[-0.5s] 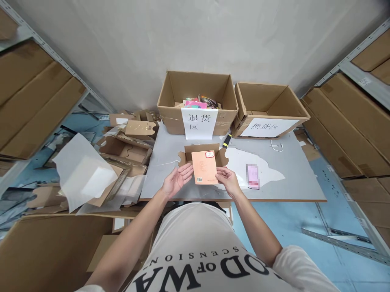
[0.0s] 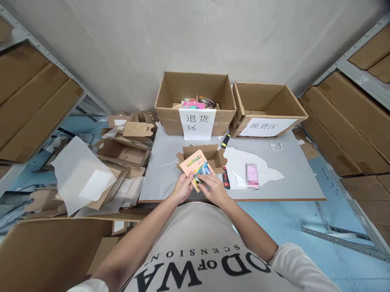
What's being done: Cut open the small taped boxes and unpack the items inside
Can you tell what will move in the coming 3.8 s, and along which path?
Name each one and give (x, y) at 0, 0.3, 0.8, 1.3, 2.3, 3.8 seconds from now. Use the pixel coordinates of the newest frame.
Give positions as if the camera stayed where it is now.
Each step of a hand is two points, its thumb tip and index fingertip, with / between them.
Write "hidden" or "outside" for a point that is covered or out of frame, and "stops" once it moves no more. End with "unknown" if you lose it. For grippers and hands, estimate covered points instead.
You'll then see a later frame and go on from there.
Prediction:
small peach picture book: (197, 170) (197, 170) (206, 162) (210, 154) hidden hidden
small open cardboard box with tabbed flaps: (202, 159) (202, 159) (202, 159) (202, 159) (202, 159) (122, 114)
left hand: (194, 171)/(198, 168) (192, 168)/(196, 165) (197, 174)/(198, 165) (198, 169)/(199, 164) (189, 173)/(186, 170) unknown
right hand: (201, 183)/(197, 176) (211, 175)/(208, 168) (217, 170)/(213, 168) (221, 161)/(217, 159) (266, 114)/(267, 114) (160, 143)/(162, 128)

